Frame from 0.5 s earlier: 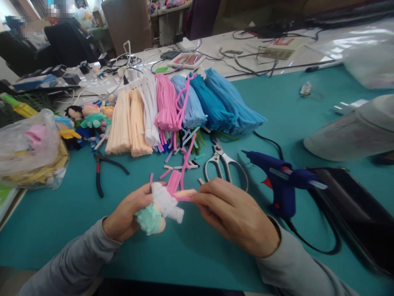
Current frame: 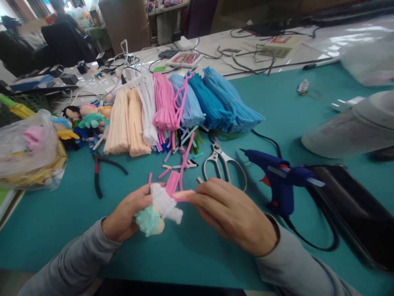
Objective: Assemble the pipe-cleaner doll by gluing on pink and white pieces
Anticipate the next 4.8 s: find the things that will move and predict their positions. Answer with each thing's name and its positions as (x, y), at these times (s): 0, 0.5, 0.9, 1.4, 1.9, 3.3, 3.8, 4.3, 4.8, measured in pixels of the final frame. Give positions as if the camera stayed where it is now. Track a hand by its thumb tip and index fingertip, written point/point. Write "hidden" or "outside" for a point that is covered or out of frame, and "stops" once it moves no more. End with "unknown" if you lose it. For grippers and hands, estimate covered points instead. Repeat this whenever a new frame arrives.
pipe-cleaner doll with mint hair: (159, 206) (159, 205) (159, 205) (161, 206) (162, 207) (162, 207) (164, 209) (170, 209) (171, 209)
short pink pipe-cleaner piece: (181, 200) (182, 199) (185, 196) (184, 196) (184, 196) (186, 197) (188, 196) (194, 190) (195, 191)
left hand: (154, 194)/(166, 187) (155, 191)/(168, 183) (153, 192)/(165, 180) (152, 193)/(165, 183) (153, 195)/(166, 184) (154, 196)/(168, 185) (155, 200)/(167, 190) (158, 205)/(171, 192) (158, 205)/(172, 192)
right hand: (198, 197)/(185, 199) (199, 194)/(189, 196) (199, 189)/(204, 199) (192, 191)/(201, 199) (195, 192)/(196, 201) (200, 189)/(205, 198) (197, 189)/(203, 188) (186, 195)/(186, 191) (190, 193)/(189, 190)

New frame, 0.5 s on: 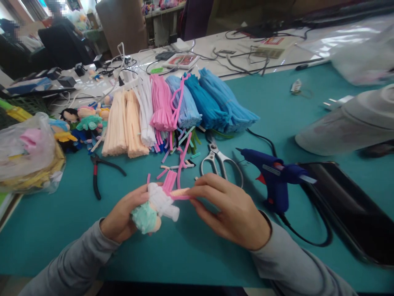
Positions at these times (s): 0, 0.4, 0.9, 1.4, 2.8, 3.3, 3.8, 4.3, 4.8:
pipe-cleaner doll with mint hair: (157, 205) (157, 205) (158, 206) (160, 207) (159, 207) (161, 209) (168, 209) stops
short pink pipe-cleaner piece: (180, 198) (182, 195) (181, 195) (181, 196) (184, 196) (185, 196) (190, 190) stops
left hand: (152, 191)/(166, 184) (150, 192)/(163, 181) (150, 193)/(163, 183) (151, 196)/(164, 184) (152, 197)/(165, 185) (153, 200)/(165, 190) (156, 205)/(169, 192) stops
right hand: (196, 193)/(186, 196) (196, 188)/(201, 198) (189, 190)/(198, 198) (192, 191)/(193, 200) (197, 188)/(202, 197) (194, 188)/(200, 187) (182, 195)/(184, 190) (186, 192)/(186, 190) (187, 184)/(185, 188)

